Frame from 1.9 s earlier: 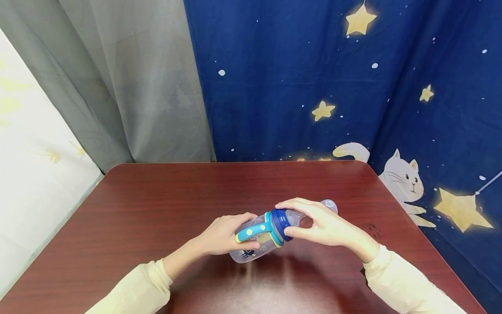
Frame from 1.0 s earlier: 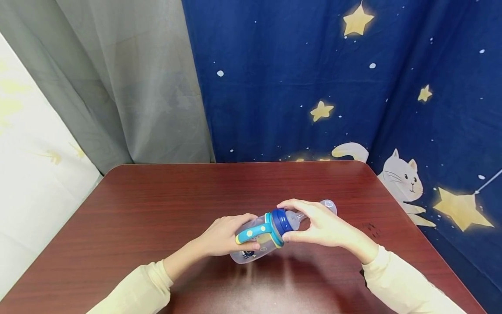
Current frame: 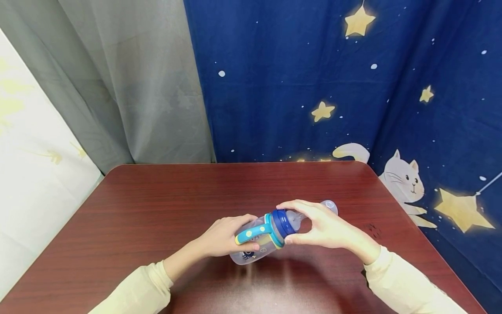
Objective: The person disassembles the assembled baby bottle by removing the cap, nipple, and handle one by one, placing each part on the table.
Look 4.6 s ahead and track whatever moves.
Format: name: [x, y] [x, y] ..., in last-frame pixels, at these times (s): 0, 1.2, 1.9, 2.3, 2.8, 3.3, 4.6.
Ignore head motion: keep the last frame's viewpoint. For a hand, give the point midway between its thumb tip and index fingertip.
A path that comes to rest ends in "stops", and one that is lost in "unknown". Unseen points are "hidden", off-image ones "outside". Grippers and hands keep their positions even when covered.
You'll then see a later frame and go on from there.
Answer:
blue nipple collar with straw: [286, 223] [300, 210] [307, 202] [312, 195] [315, 186] [328, 182] [334, 218]
right hand: [278, 225] [292, 212] [299, 204] [304, 197] [307, 187] [320, 183] [328, 218]

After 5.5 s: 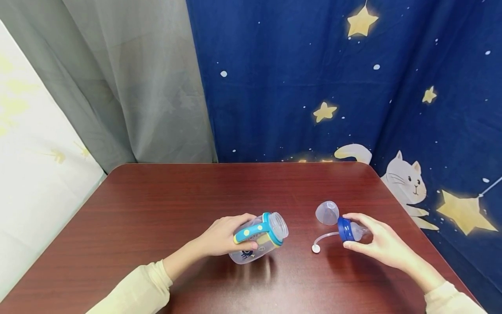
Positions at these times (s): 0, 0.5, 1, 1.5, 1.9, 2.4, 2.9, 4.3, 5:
blue nipple collar with straw: [347, 231] [352, 235] [351, 241] [349, 241] stops
right hand: [341, 231] [345, 235] [342, 242] [339, 243] [338, 243] [338, 242] [337, 240] [335, 222] [312, 220]

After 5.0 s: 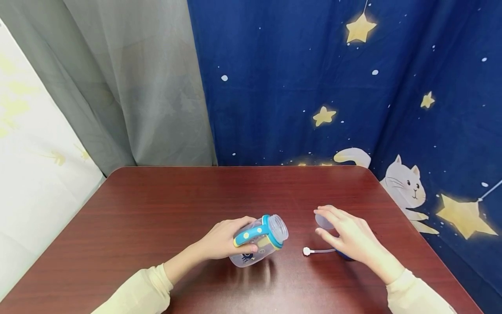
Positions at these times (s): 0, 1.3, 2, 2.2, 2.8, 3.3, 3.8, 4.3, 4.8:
right hand: [312, 222] [278, 240] [278, 237] [278, 238] [278, 239] [278, 240] [279, 240] [280, 240] [285, 237]

